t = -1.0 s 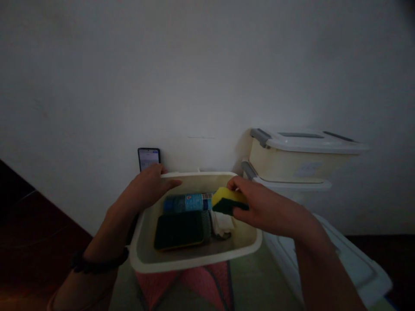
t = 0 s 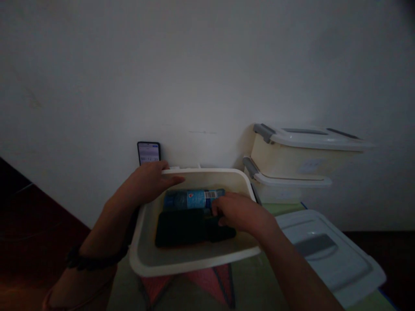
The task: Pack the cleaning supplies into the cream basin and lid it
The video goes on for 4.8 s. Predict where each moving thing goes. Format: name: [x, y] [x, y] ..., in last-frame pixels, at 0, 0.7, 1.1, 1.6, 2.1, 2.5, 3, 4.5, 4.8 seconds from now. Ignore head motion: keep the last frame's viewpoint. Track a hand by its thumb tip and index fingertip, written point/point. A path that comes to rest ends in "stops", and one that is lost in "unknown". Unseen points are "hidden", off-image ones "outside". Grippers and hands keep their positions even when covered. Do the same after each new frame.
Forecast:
small yellow and green sponge: [220, 229] [222, 229] [221, 225] [219, 226] [217, 218] stops
cream plastic basin: [195, 223] [196, 221] [195, 221] [195, 220] [196, 218] [192, 216] [191, 214] [195, 235] [195, 235]
left hand: [183, 178]/[167, 180] [184, 178]/[168, 180] [184, 178]/[169, 180] [183, 178]/[168, 180] [181, 174]/[167, 175] [172, 179]/[167, 183] [169, 176]/[167, 177] [190, 187]/[188, 184] [197, 196]/[194, 193]
right hand: [223, 224]/[216, 218] [223, 219]/[222, 219] [223, 208]/[220, 213] [219, 218]/[216, 216] [232, 184]/[229, 170] [236, 190]/[230, 181] [236, 189]/[238, 197] [271, 201]/[262, 198] [312, 250]/[296, 240]

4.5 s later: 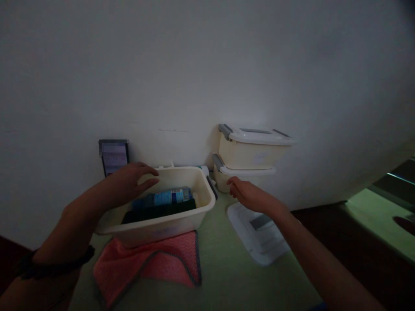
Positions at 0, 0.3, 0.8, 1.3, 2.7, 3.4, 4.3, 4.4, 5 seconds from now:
white lid with grey handle: [261, 225] [261, 224] [257, 229] [248, 209] [156, 160] [158, 180] [160, 185] stops
left hand: [159, 181]/[159, 180] [166, 189]/[165, 188] [162, 184]/[162, 186] [162, 178]/[165, 178] [123, 155]/[128, 152] [128, 175]/[121, 187] [138, 169]/[141, 174] [138, 165]/[144, 174] [140, 170]/[142, 171]
right hand: [232, 188]/[227, 188] [262, 223]/[252, 219] [257, 229]/[249, 225] [251, 206]/[245, 200] [206, 153]/[210, 134] [200, 164]/[197, 158] [197, 172]/[194, 175] [197, 173]/[194, 175] [196, 174]/[201, 175]

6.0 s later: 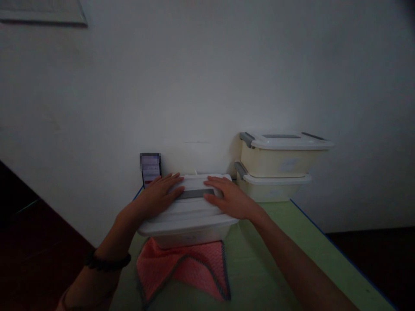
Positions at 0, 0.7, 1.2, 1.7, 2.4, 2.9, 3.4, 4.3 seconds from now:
left hand: [183, 188]/[183, 178] [192, 204]/[186, 185] [169, 179]/[167, 179] [166, 182]/[167, 187] [150, 195]/[160, 188] [153, 193]/[158, 183] [157, 193]/[161, 184] [176, 187]/[172, 177]
right hand: [206, 197]/[205, 183] [208, 202]/[210, 183] [211, 179]/[213, 175] [211, 182]/[213, 174] [211, 183]/[214, 174] [212, 183]/[214, 174] [211, 183]/[213, 174] [231, 191]/[221, 188]

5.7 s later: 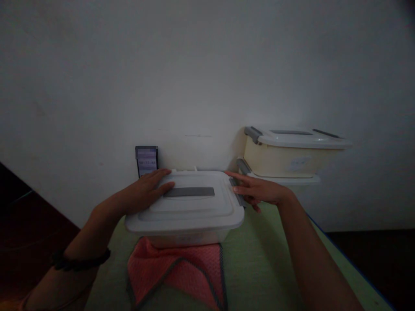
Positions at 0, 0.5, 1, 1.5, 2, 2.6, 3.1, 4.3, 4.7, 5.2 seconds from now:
right hand: [231, 191]/[225, 173] [227, 192]/[223, 173] [228, 191]/[223, 173] [227, 191]/[221, 179] [228, 191]/[220, 186] [228, 191]/[220, 185] [228, 190]/[220, 185] [207, 196]/[208, 180] [207, 196]/[207, 180] [205, 196]/[203, 185]

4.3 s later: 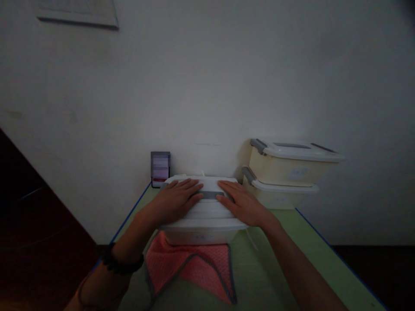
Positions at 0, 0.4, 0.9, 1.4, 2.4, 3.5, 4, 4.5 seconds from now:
cream plastic basin: [201, 235] [201, 235] [201, 235] [201, 235] [201, 235] [227, 216] [356, 250] [323, 265]
white lid with grey handle: [204, 196] [204, 196] [203, 196] [204, 197] [202, 196] [225, 166] [332, 184] [311, 222]
left hand: [201, 197]/[204, 187] [200, 197]/[204, 191] [199, 196]/[201, 193] [200, 195]/[202, 190] [181, 185]/[179, 180] [166, 147]/[174, 148] [273, 170]/[257, 159] [284, 218]/[270, 199]
right hand: [218, 198]/[217, 184] [218, 198]/[217, 184] [216, 198]/[213, 188] [218, 197]/[216, 194] [206, 198]/[210, 192] [271, 166]/[262, 156] [388, 177]/[370, 172] [343, 214]/[333, 207]

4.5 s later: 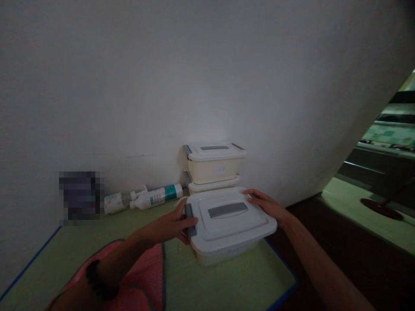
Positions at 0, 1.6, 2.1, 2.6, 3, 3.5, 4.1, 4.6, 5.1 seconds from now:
cream plastic basin: [228, 247] [231, 248] [231, 248] [231, 248] [231, 248] [231, 248] [231, 248] [227, 242] [221, 208]
white lid with grey handle: [228, 212] [228, 213] [228, 213] [228, 213] [228, 213] [228, 213] [228, 213] [230, 231] [223, 199]
cream lidded box with grey latches: [215, 162] [215, 162] [215, 162] [216, 164] [216, 152] [229, 126] [249, 155] [244, 153] [228, 139]
cream lidded box with grey latches: [214, 185] [214, 185] [216, 182] [213, 184] [212, 178] [220, 163] [244, 222] [237, 207] [226, 177]
right hand: [248, 198]/[245, 194] [250, 154]/[233, 162] [244, 162]/[232, 170] [240, 166]/[226, 170] [241, 157]/[230, 162] [262, 133]/[242, 144] [299, 163]/[265, 169] [278, 188]/[257, 182] [252, 169]/[237, 176]

